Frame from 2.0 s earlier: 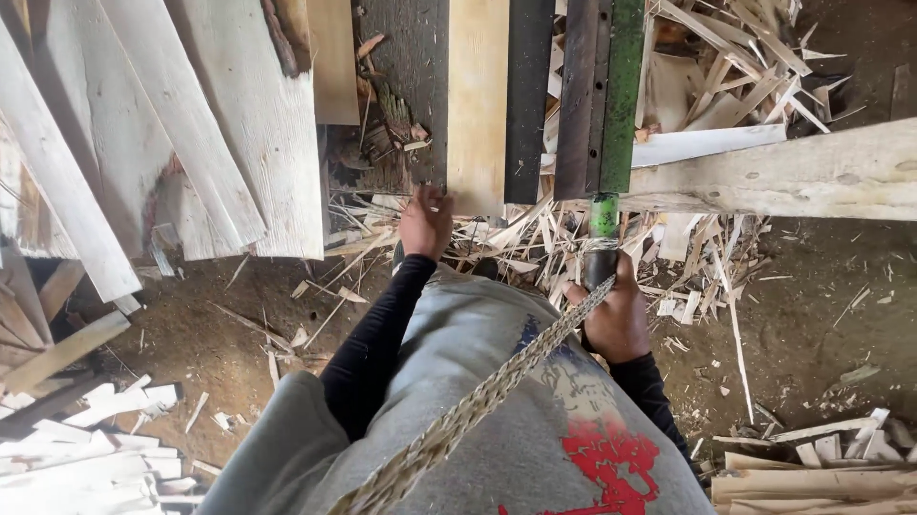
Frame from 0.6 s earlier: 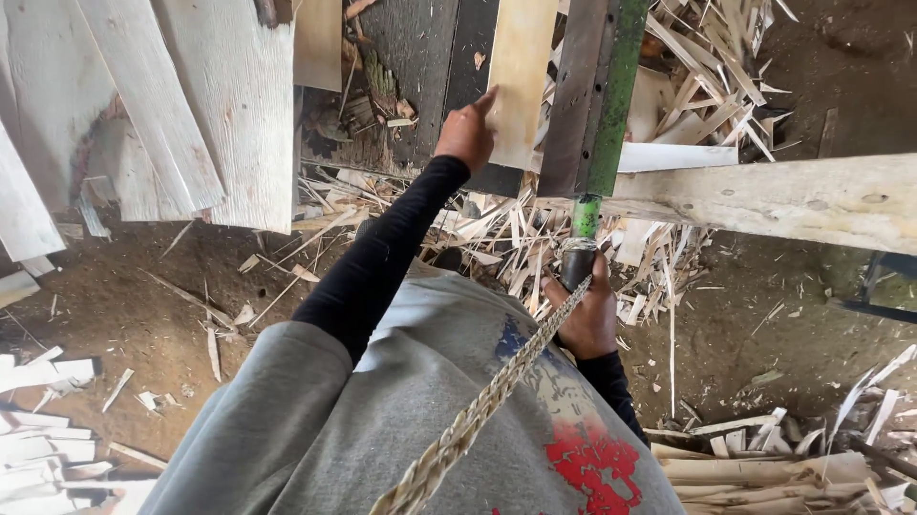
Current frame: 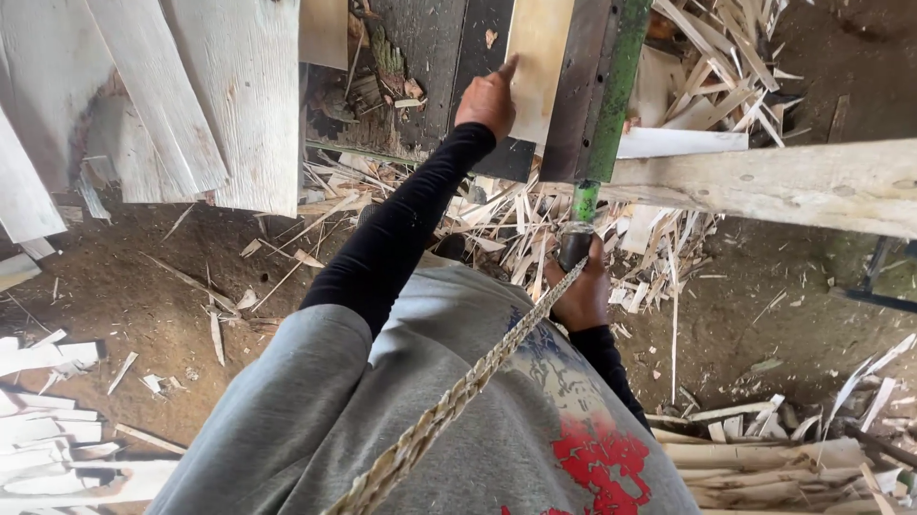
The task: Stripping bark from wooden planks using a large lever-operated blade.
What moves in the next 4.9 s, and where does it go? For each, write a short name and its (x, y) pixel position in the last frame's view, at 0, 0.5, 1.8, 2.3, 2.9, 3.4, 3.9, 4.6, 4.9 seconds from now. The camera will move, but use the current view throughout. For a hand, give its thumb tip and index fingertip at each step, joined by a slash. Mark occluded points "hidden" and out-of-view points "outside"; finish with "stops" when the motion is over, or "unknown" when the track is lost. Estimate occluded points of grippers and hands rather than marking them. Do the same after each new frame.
green lever blade with handle: (599, 114) (595, 118) (574, 54) (592, 14) (605, 153) (631, 117) outside stops
smooth yellowish wooden plank: (539, 69) (537, 69) (458, 40) outside outside stops
orange-stained wooden strip: (682, 142) (682, 142) (682, 142) (682, 142) (682, 142) (682, 142) (682, 142) (682, 142) (688, 117)
left hand: (501, 98)/(513, 49) (501, 92)/(514, 46) (425, 166)/(418, 139) (292, 214)/(291, 199) (364, 160)/(346, 114) (525, 216)/(523, 190) (482, 81)/(466, 44) (493, 65)/(467, 27) (490, 67)/(463, 28)
right hand: (549, 262)/(579, 236) (546, 261)/(575, 235) (500, 261)/(530, 238) (516, 267)/(542, 244) (552, 279)/(573, 252) (571, 289)/(587, 241) (568, 251)/(567, 232) (583, 197)/(589, 189) (580, 155)/(589, 147)

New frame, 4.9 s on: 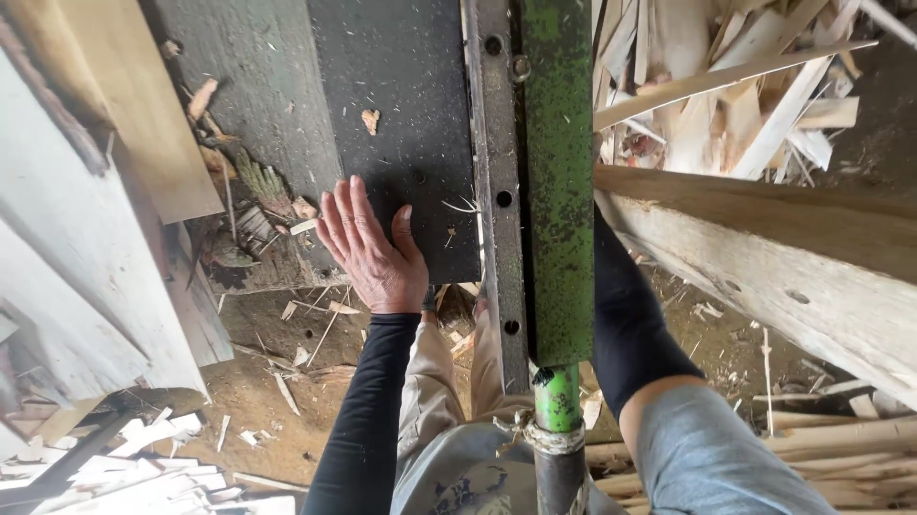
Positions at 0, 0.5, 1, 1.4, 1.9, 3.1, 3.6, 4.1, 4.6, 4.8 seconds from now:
green lever blade with handle: (545, 207) (545, 207) (545, 207) (545, 207) (545, 207) (579, 189) (558, 152) (591, 171) (580, 167) (581, 162)
orange-stained wooden strip: (724, 77) outside outside (156, 209) (138, 260) (403, 101) (336, 96) (317, 121) (330, 103) (349, 104)
left hand: (404, 206)/(350, 179) (394, 242)/(351, 211) outside outside (68, 341)/(60, 320) (348, 154)/(347, 150) (359, 147)/(358, 144) (336, 238)/(321, 207) (210, 208)/(217, 198) (272, 209)/(268, 197)
right hand: (578, 194)/(589, 176) (609, 121)/(629, 95) (692, 309)/(668, 293) (523, 278)/(483, 265) (665, 440)/(663, 361) (561, 451)/(626, 376) (550, 360)/(580, 313) (562, 446)/(599, 389) (561, 444)/(597, 393) (561, 435)/(603, 382)

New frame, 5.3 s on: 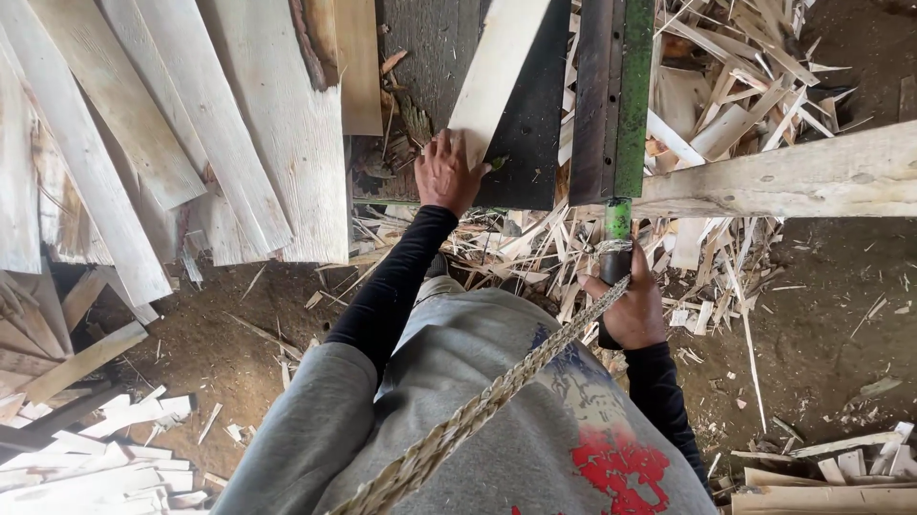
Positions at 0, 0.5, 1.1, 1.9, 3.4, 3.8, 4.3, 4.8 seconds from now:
green lever blade with handle: (619, 114) (640, 115) (629, 109) (602, 118) (547, 50) (541, 42) (548, 25) (557, 41)
orange-stained wooden strip: (497, 69) (515, 82) (547, 82) (551, 97) (278, 125) (50, 131) (21, 126) (21, 126)
long pale wooden plank: (218, 114) (218, 114) (218, 114) (218, 114) (218, 114) (206, 86) (193, 51) (229, 77)
left hand: (480, 158)/(458, 127) (491, 119)/(485, 102) (535, 113)/(521, 54) (529, 99)/(524, 45) (285, 195)/(300, 176) (208, 161)/(155, 140) (268, 177)/(202, 163) (236, 165)/(243, 167)
right hand: (579, 280)/(610, 242) (585, 278)/(620, 235) (586, 284)/(634, 231) (586, 281)/(622, 229) (549, 273)/(568, 254) (559, 273)/(578, 255) (578, 287)/(586, 267) (574, 288)/(583, 272)

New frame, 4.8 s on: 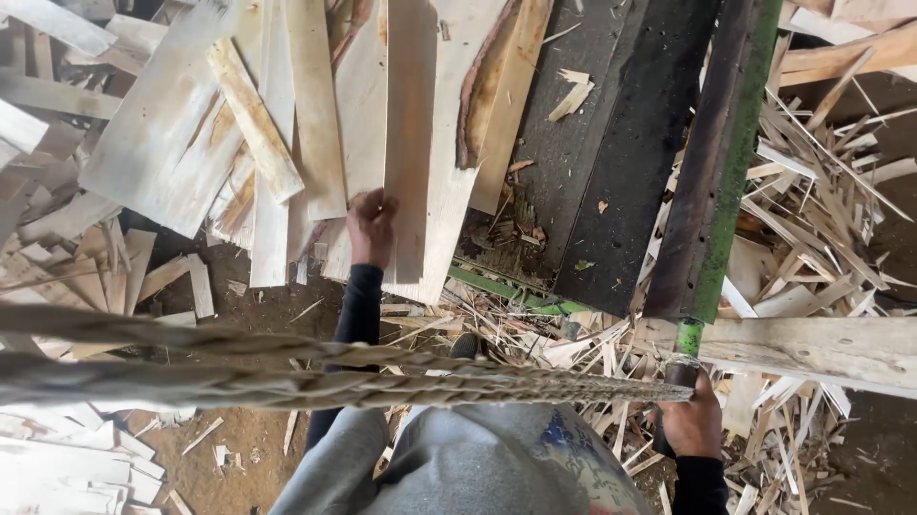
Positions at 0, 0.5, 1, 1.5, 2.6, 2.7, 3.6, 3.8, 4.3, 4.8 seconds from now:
green lever blade with handle: (719, 172) (725, 203) (724, 216) (718, 219) (708, 242) (707, 244) (689, 234) (713, 230) (731, 233) (699, 240)
long pale wooden plank: (410, 136) (525, 184) (553, 207) (576, 206) (575, 198) (570, 188) (543, 185) (540, 179) (633, 200) (641, 209)
left hand: (389, 200)/(392, 203) (460, 283)/(465, 271) (485, 302)/(486, 283) (521, 304)/(524, 285) (485, 182)/(492, 174) (490, 160)/(500, 156) (491, 168)/(491, 164) (488, 191)/(490, 185) (608, 234)/(604, 203) (617, 207)/(626, 177)
right hand: (655, 388)/(666, 375) (650, 378)/(673, 378) (652, 385)/(673, 378) (664, 373)/(677, 359) (663, 373)/(686, 349) (659, 371)/(684, 347) (639, 372)/(667, 359) (659, 384)/(688, 372) (673, 381)/(698, 354) (654, 381)/(699, 346)

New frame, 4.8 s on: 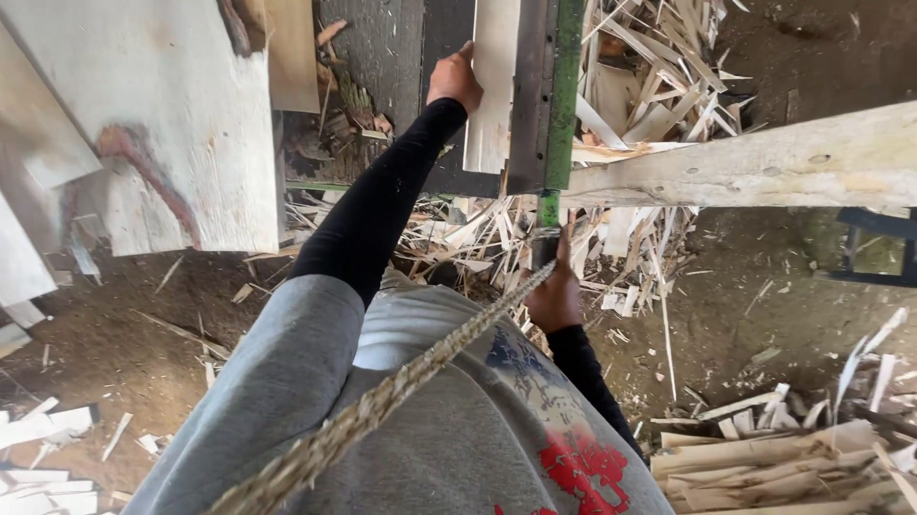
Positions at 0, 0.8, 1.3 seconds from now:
long pale wooden plank: (493, 79) (502, 90) (415, 72)
left hand: (466, 82)/(468, 41) (479, 77)/(479, 41) (416, 90)/(402, 68)
right hand: (528, 272)/(564, 226) (505, 268)/(533, 240) (508, 267)/(521, 240)

